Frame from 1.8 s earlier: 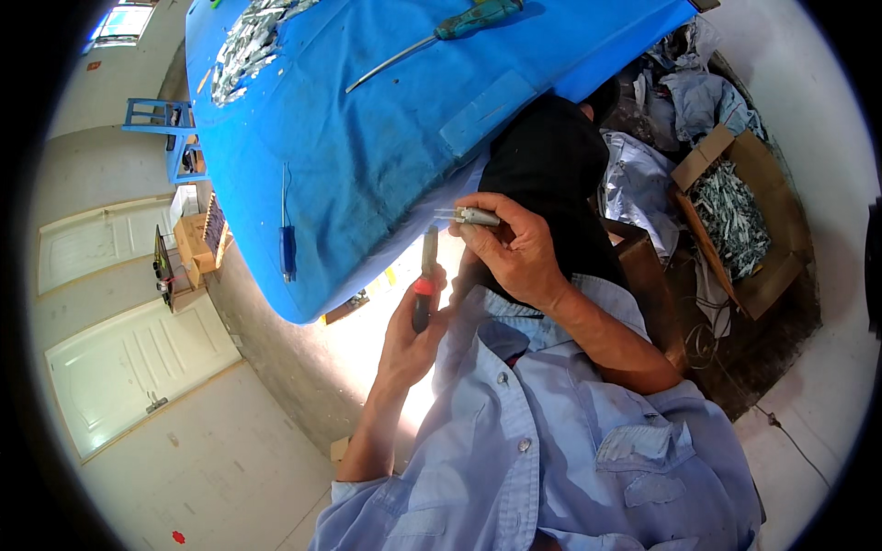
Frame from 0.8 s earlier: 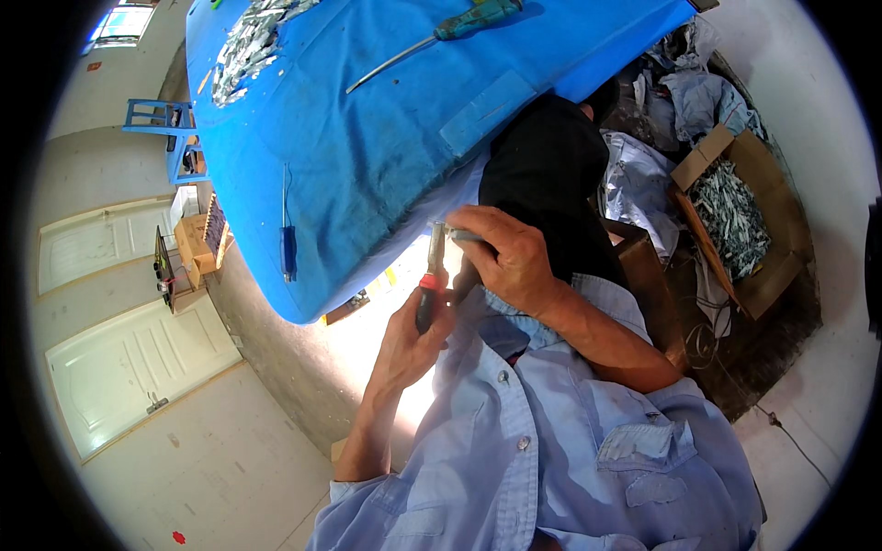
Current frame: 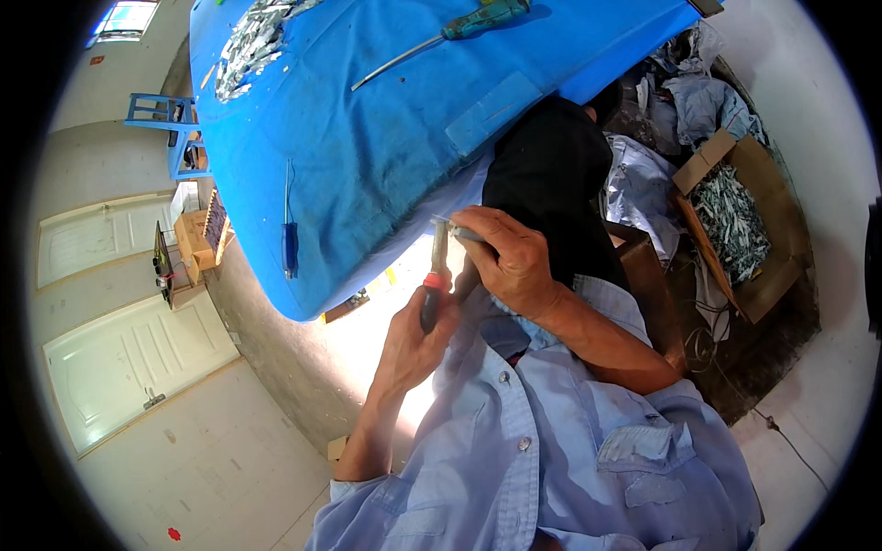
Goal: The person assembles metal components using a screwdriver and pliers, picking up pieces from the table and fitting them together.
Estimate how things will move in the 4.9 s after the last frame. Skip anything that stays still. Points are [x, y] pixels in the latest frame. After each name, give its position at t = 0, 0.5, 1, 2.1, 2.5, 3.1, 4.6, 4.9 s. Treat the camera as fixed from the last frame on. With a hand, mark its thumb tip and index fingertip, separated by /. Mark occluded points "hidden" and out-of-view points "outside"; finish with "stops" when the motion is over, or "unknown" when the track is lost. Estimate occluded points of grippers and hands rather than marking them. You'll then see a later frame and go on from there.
red and black pliers: [436, 277] [432, 284] [425, 286] [424, 278] [420, 275] [437, 275] [339, 203] [339, 203]
small silver metal motor component: [464, 231] [458, 238] [455, 243] [454, 230] [469, 210] [479, 211] [518, 218] [523, 226]
left hand: [456, 309]/[445, 288] [457, 314]/[453, 301] [438, 304]/[442, 299] [428, 296]/[426, 287] [423, 294]/[419, 287] [444, 297]/[432, 273] [391, 225]/[355, 201] [501, 251]/[512, 209]
right hand: [463, 238]/[458, 216] [463, 243]/[454, 222] [452, 253]/[449, 223] [456, 241]/[455, 217] [479, 207]/[459, 218] [490, 204]/[467, 203] [535, 200]/[506, 194] [535, 206]/[510, 201]

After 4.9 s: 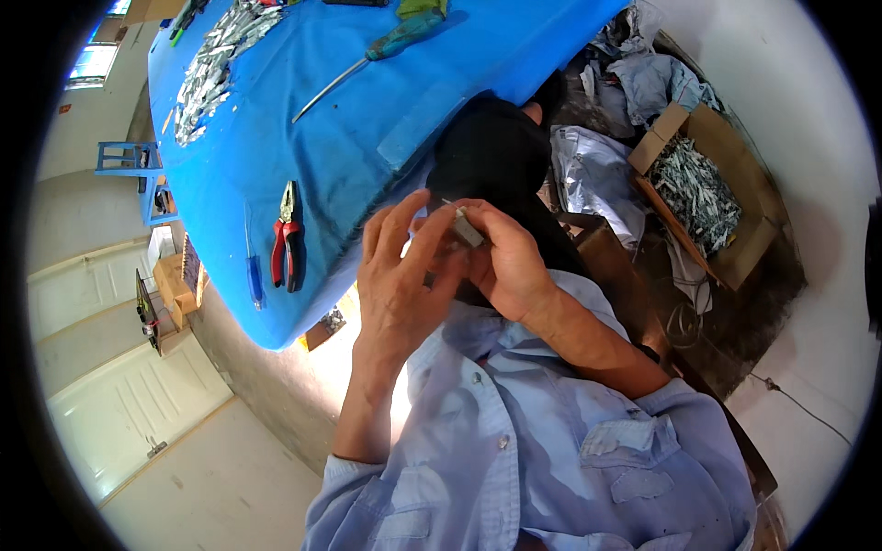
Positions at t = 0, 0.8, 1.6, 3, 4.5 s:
small silver metal motor component: [466, 229] [458, 246] [433, 241] [386, 218] hidden
left hand: [447, 256]/[449, 214] [458, 261]/[451, 231] [433, 253]/[437, 234] [373, 220]/[390, 208] [307, 354]/[316, 355]
right hand: [475, 208]/[450, 206] [477, 214]/[463, 220] [481, 221]/[468, 219] [615, 228]/[615, 235] [632, 215]/[636, 221]

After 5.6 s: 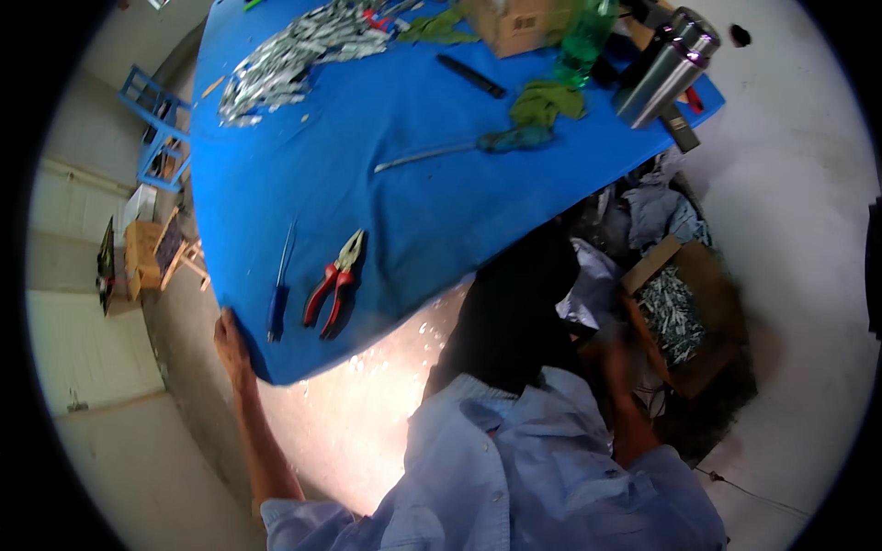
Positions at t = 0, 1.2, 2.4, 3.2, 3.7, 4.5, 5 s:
long green-handled screwdriver: [474, 145] [474, 145] [474, 145] [474, 145] [475, 148] [473, 141] [542, 94]
left hand: [224, 311]/[237, 315] [219, 307]/[229, 315] [228, 314]/[246, 327] stops
right hand: [606, 341]/[609, 332] [582, 365]/[586, 361] [591, 352]/[601, 345] [529, 169]/[534, 165] [503, 162]/[498, 137] [504, 163]/[509, 137] [554, 124]/[569, 114]

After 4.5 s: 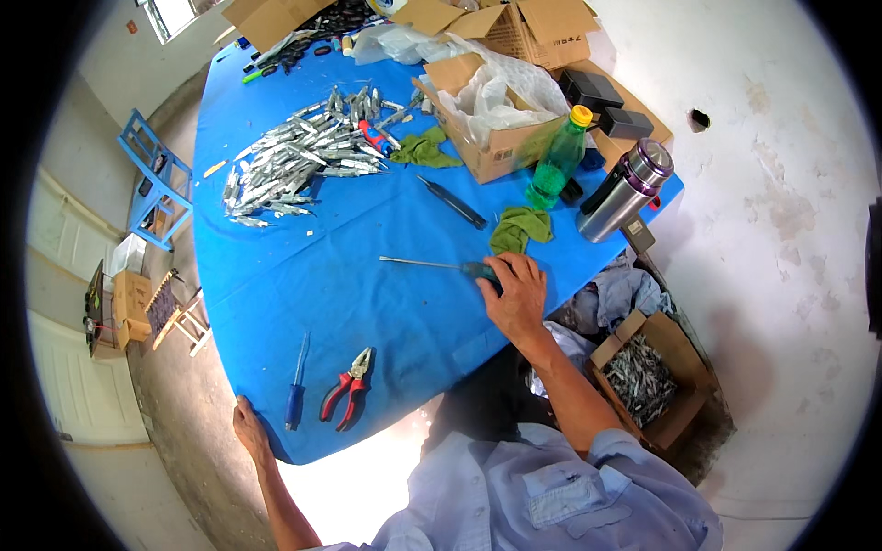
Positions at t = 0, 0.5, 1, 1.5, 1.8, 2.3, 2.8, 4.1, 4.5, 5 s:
long green-handled screwdriver: [459, 267] [517, 218] [510, 226] [512, 226] [514, 225] [515, 223] [516, 223] [530, 226] [544, 226] [543, 226]
left hand: [239, 396]/[253, 412] [240, 396]/[254, 411] [238, 396]/[253, 412] [239, 396]/[255, 413] [240, 396]/[257, 413] [243, 397]/[259, 413] [243, 396]/[260, 413] [256, 281]/[259, 286] stops
right hand: [484, 283]/[489, 261] [527, 243]/[539, 232] [524, 247]/[536, 234] [532, 243]/[539, 235] [535, 242]/[542, 235] [537, 241]/[543, 235] [538, 242]/[544, 236] [551, 244]/[558, 238] [563, 242]/[567, 238] [564, 237]/[568, 236]

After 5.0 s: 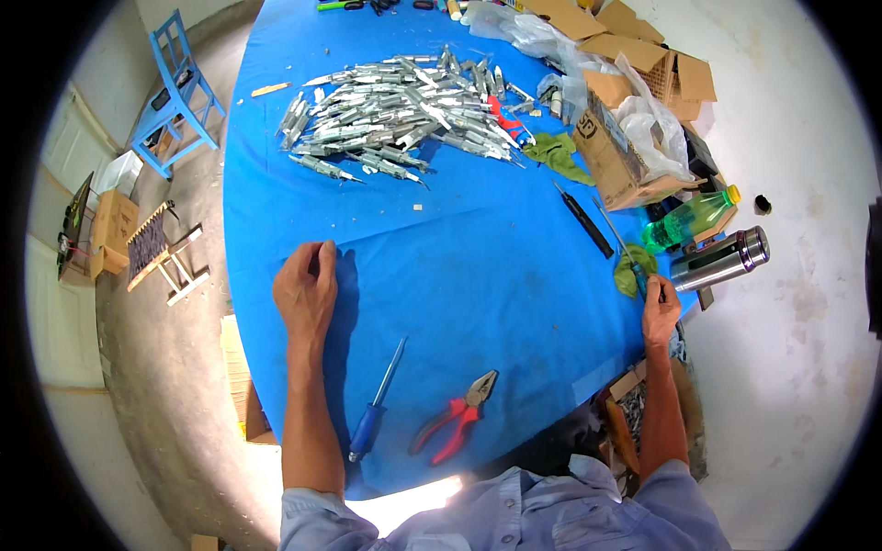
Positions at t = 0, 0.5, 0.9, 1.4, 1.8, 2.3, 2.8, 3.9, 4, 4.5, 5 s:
long silver metal component: hidden hidden hidden [404, 159] [407, 161] [505, 266] [554, 331] [543, 398] [546, 400] [540, 404] [535, 415]
left hand: [329, 246]/[325, 251] [335, 243]/[330, 252] [336, 244]/[330, 254] [336, 247]/[329, 253] [338, 244]/[332, 251] [333, 243]/[327, 247] [327, 240]/[319, 240] [459, 373]/[440, 353] [497, 403]/[478, 388] [537, 432]/[528, 426] [540, 435]/[532, 430]
right hand: [653, 280]/[652, 279] [650, 280]/[653, 273] [505, 196]/[505, 184] [427, 154]/[432, 152] [425, 171]/[428, 166] [527, 283]/[521, 284] [575, 345]/[554, 351] [560, 411]/[540, 416] [559, 417]/[543, 418] [550, 440]/[538, 432] [557, 444]/[552, 429]

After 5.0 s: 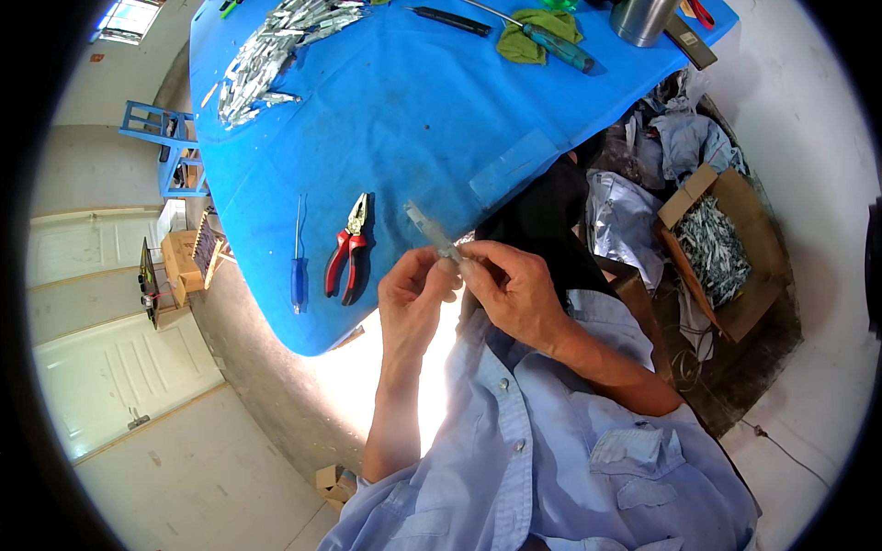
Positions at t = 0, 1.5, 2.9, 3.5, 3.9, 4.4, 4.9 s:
long green-handled screwdriver: [524, 28] [524, 28] [519, 31] [338, 182] [386, 314] [385, 331] [379, 325]
long silver metal component: [434, 234] [447, 232] [470, 231] [461, 229] [457, 224] stops
left hand: [447, 259]/[452, 256] [296, 279]/[287, 276] [573, 63]/[539, 50] [385, 215]/[390, 180] [391, 343]/[371, 319] [376, 364]/[369, 336] [370, 359]/[365, 329]
right hand: [465, 267]/[464, 249] [460, 242]/[447, 261] [470, 242]/[459, 253] [471, 242]/[460, 255] [463, 240]/[454, 255] [468, 233]/[456, 252] [466, 233]/[454, 254]

